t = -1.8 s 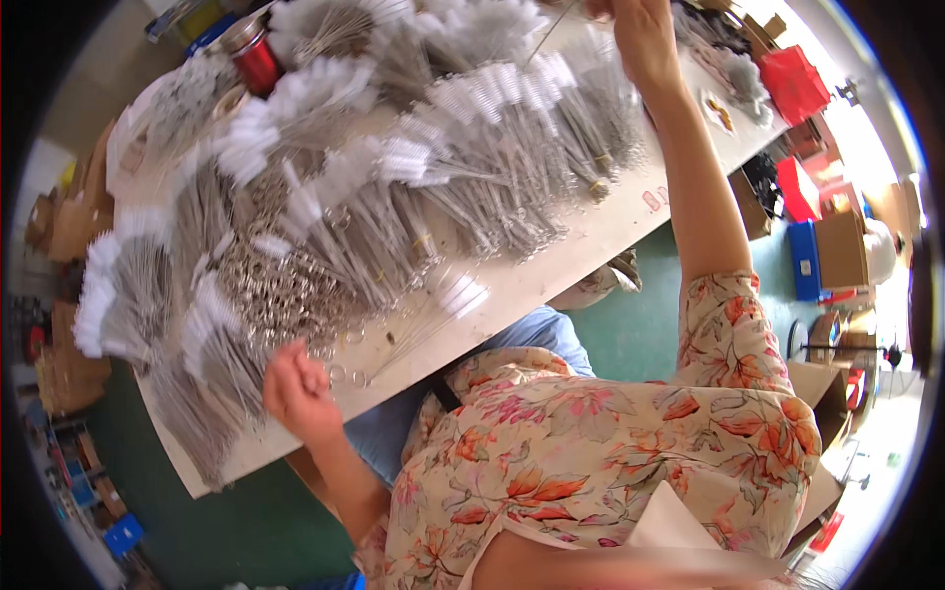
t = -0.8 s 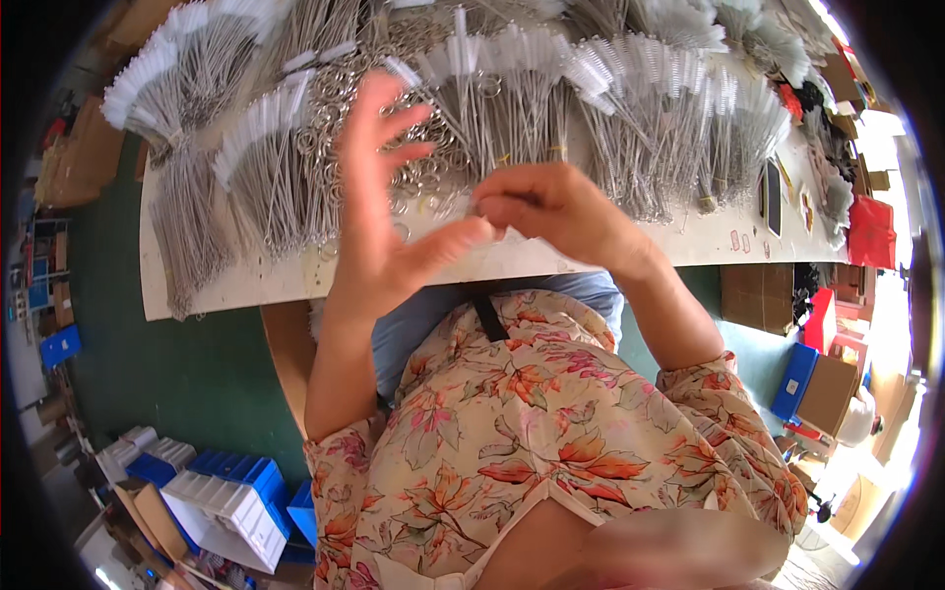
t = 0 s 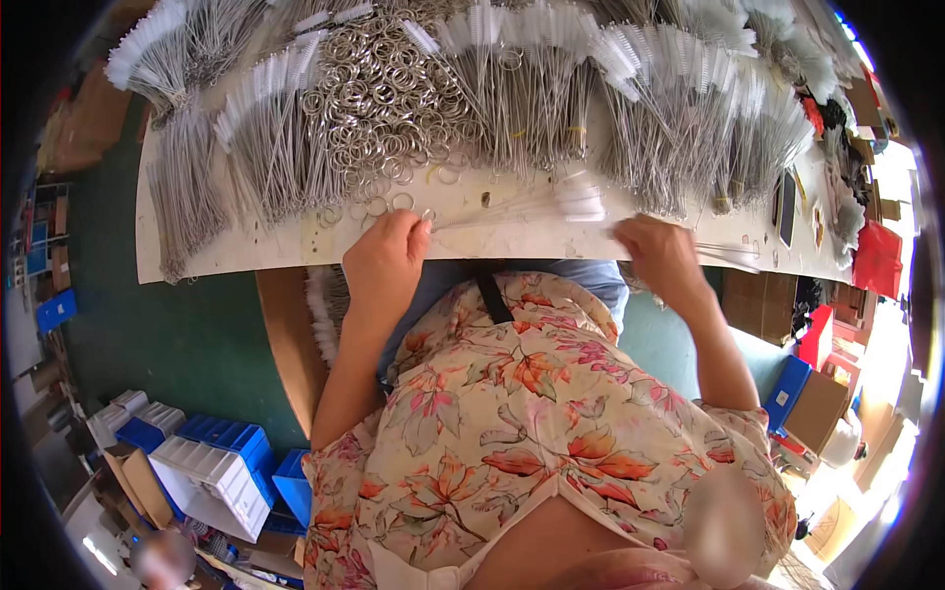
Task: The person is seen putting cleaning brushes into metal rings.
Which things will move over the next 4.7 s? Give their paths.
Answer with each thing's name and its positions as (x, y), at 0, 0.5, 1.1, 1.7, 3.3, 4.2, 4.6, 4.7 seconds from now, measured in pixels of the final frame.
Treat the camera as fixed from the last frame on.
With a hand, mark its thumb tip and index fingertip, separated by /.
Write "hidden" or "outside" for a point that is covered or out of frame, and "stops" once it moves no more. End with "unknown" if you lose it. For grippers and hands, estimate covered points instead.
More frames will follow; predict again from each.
brush set on a metal ring: (524, 208) (489, 240) (463, 226) (449, 224) (302, 376) hidden hidden hidden
small bunch of white cleaning brushes: (712, 252) (440, 262) (462, 228) (456, 225) (297, 382) hidden hidden hidden
left hand: (421, 225)/(412, 224) (394, 241)/(410, 220) (425, 221)/(419, 161) (425, 184)/(426, 158) (326, 332)/(327, 331) (338, 344)/(338, 335) (188, 43)/(192, 37) (197, 26)/(197, 21)
right hand: (625, 238)/(621, 231) (458, 259)/(443, 252) (472, 210)/(450, 194) (474, 199)/(464, 186) (420, 265)/(416, 263) (416, 297)/(413, 294) (547, 247)/(525, 243) (569, 235)/(546, 231)

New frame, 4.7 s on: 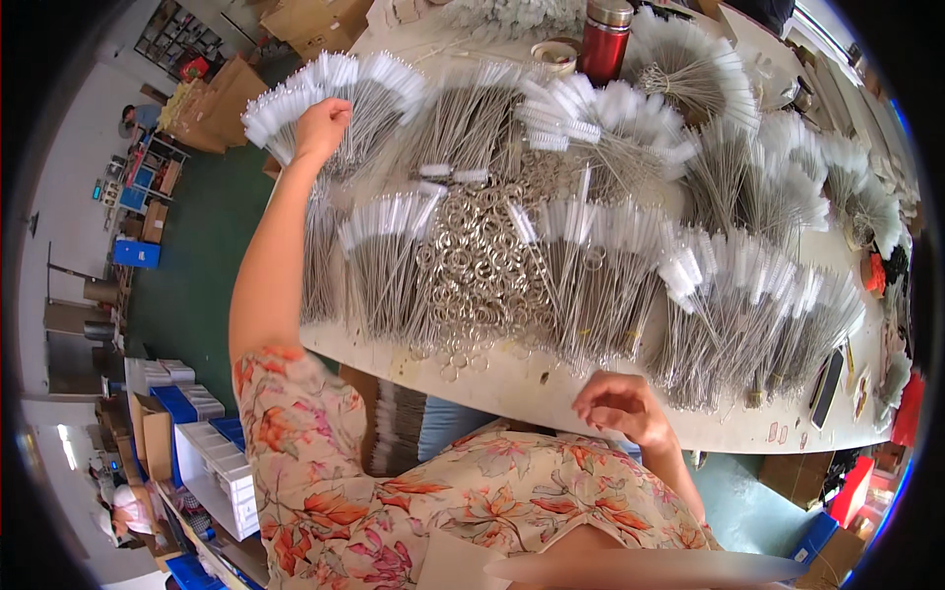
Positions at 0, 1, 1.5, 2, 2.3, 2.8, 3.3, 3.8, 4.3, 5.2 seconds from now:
second brush set on a metal ring: hidden hidden hidden hidden hidden hidden hidden hidden (446, 357) (537, 415)
left hand: (349, 112)/(349, 105) (434, 120)/(428, 127) (362, 117)/(366, 120) (282, 233)/(290, 215) (287, 273)/(298, 258) (287, 305)/(305, 300) (311, 300)/(330, 294) (377, 292)/(393, 295) (508, 293)/(501, 285) (520, 405)/(511, 393)
right hand: (595, 416)/(580, 407) (636, 180)/(638, 153) (634, 99)/(647, 118) (775, 38)/(759, 46) (790, 163)/(796, 165) (794, 153)/(798, 159) (747, 160)/(755, 165) (762, 109)/(740, 112) (583, 291)/(573, 261) (526, 397)/(524, 409)

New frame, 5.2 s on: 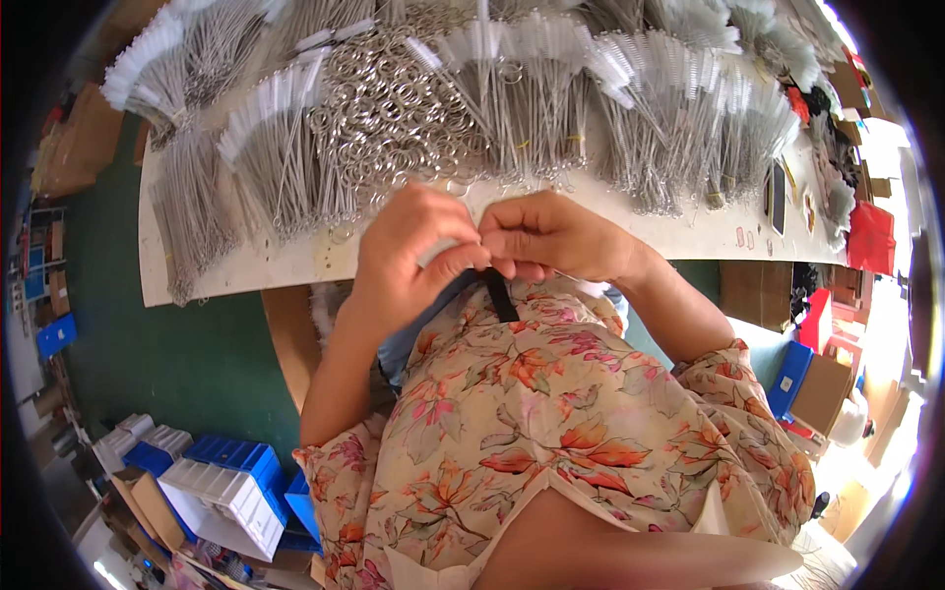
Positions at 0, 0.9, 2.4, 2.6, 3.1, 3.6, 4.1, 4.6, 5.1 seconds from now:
second brush set on a metal ring: (509, 263) (524, 143) (545, 222) (542, 225) (510, 225) stops
left hand: (489, 247)/(471, 237) (504, 123)/(505, 123) (353, 138)/(344, 113) (304, 137)/(289, 141) (227, 118)/(230, 119) (204, 181)/(197, 189) (185, 186)/(187, 190) (136, 189)/(143, 180) (247, 161)/(267, 151)
right hand: (491, 237)/(493, 256) (550, 144)/(538, 148) (451, 228)/(450, 221) (454, 247)/(446, 241) (503, 73)/(516, 71) (694, 73)/(679, 68) (662, 102)/(670, 101) (799, 128)/(788, 126) (748, 111)/(747, 107)

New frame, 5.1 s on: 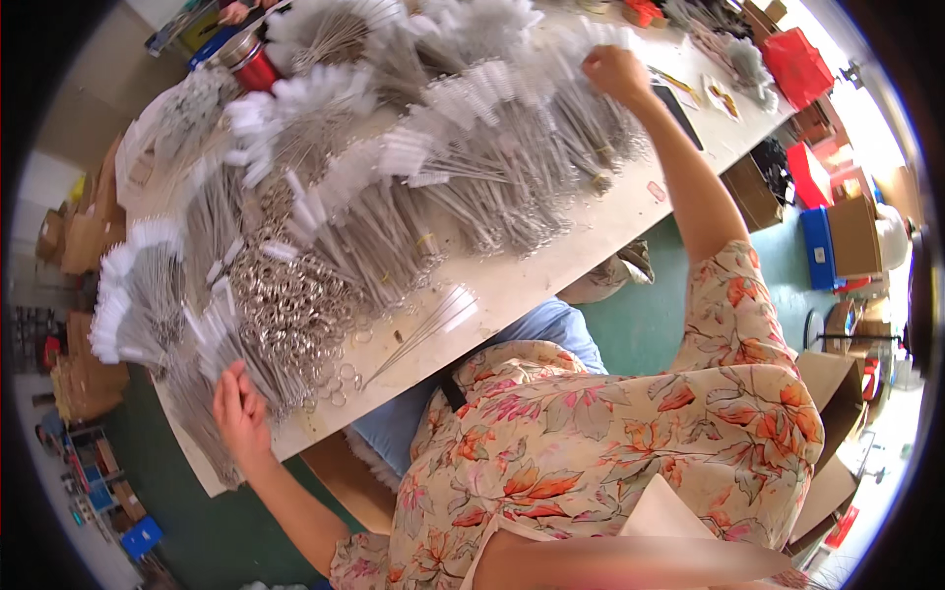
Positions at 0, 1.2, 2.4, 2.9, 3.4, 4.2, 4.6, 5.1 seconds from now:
second brush set on a metal ring: (421, 333) (421, 333) (436, 328) (360, 381) (329, 379) (341, 376) (341, 380) (324, 390)
second small bunch of white cleaning brushes: hidden (383, 332) (371, 384) (384, 379) (335, 374) (349, 373) (349, 377) (331, 387)
left hand: (226, 376)/(236, 362) (334, 366)/(224, 327) (337, 378)/(338, 372) (350, 386)/(344, 363) (333, 379)/(307, 353) (318, 359)/(323, 347) (310, 369)/(317, 360) (292, 371)/(301, 356)
right hand: (589, 67)/(588, 62) (348, 307)/(340, 321) (382, 381)/(377, 378) (384, 376)/(389, 382) (345, 369)/(338, 363) (351, 366)/(352, 364) (347, 366)/(343, 360) (344, 380)/(337, 374)

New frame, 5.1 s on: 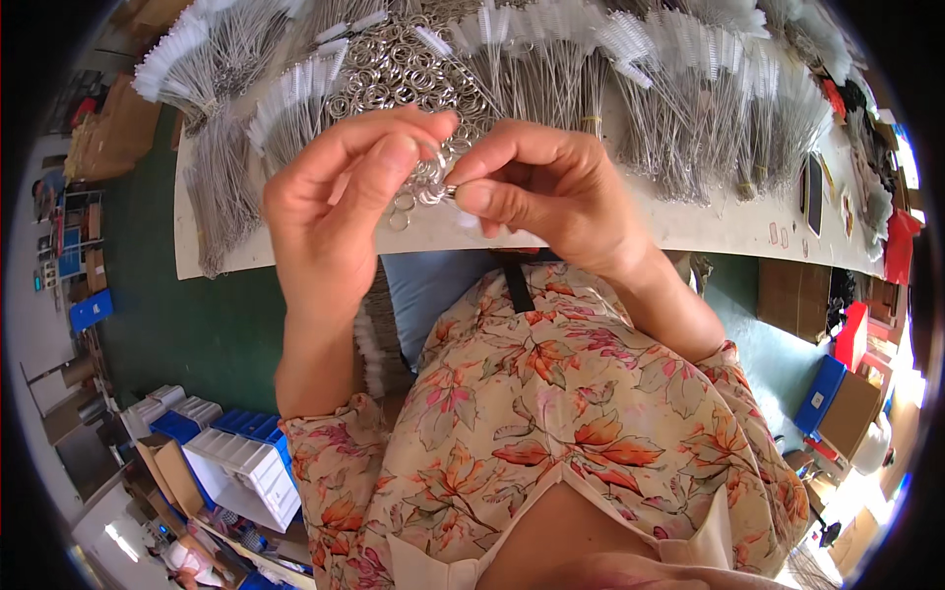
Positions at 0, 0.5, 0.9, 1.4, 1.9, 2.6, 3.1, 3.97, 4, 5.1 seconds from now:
second brush set on a metal ring: (443, 195) (268, 318) (344, 358) (415, 358) hidden hidden hidden hidden hidden hidden
second small bunch of white cleaning brushes: (446, 198) (270, 322) (345, 357) (416, 357) hidden hidden hidden hidden hidden hidden
left hand: (410, 147)/(430, 137) (198, 287)/(213, 269) (369, 318)/(369, 314) (435, 369)/(434, 366) (214, 284)/(227, 265) (211, 47)/(200, 52) (204, 59)/(202, 61) (305, 18)/(296, 29) (302, 19)/(294, 30) outside/(267, 2)
right hand: (469, 197)/(459, 187) (478, 213)/(475, 210) (477, 224)/(477, 222) (483, 218)/(483, 216) (479, 273)/(475, 267) (617, 20)/(609, 20) outside outside outside outside

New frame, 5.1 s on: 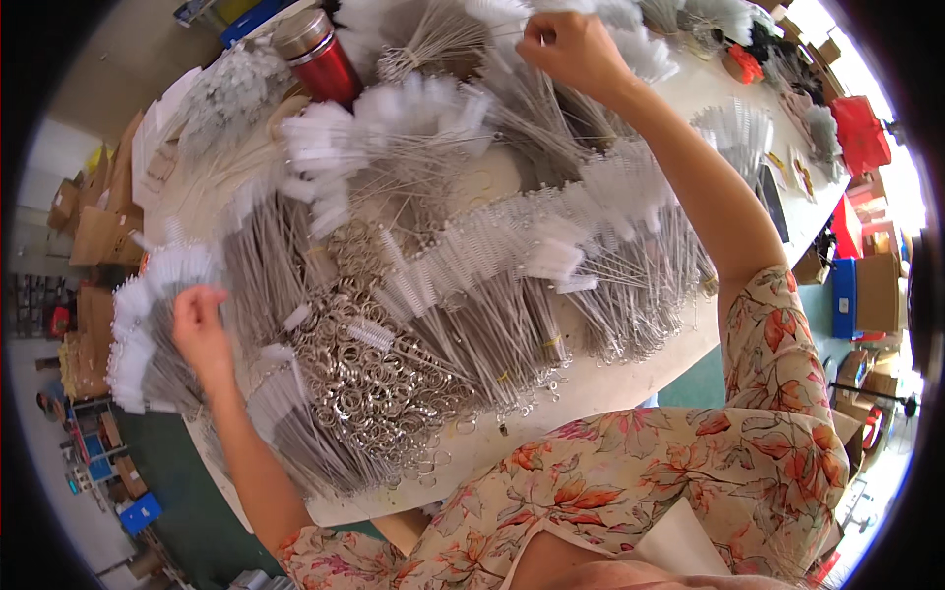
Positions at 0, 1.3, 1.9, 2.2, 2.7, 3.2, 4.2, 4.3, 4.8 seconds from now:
third small bunch of white cleaning brushes: (505, 21) (482, 172) (549, 419) (660, 328) (517, 439) (481, 446) (507, 474) (492, 474) (480, 474)
metal ring: hidden hidden hidden hidden hidden (456, 452) (490, 485) (487, 477) (479, 477)
left hand: (206, 292)/(208, 290) (416, 414)/(410, 377) (541, 405)/(544, 406) (538, 419)/(535, 408) (494, 446)/(492, 444) (451, 459)/(459, 449) (489, 485)/(479, 478) (484, 478)/(472, 473) (476, 476)/(464, 466)
right hand: (523, 53)/(531, 46) (456, 242)/(419, 266) (554, 353)/(535, 359) (574, 377)/(576, 371) (518, 437)/(522, 439) (489, 447)/(483, 441) (514, 475)/(509, 470) (503, 476)/(496, 475) (490, 479)/(488, 470)

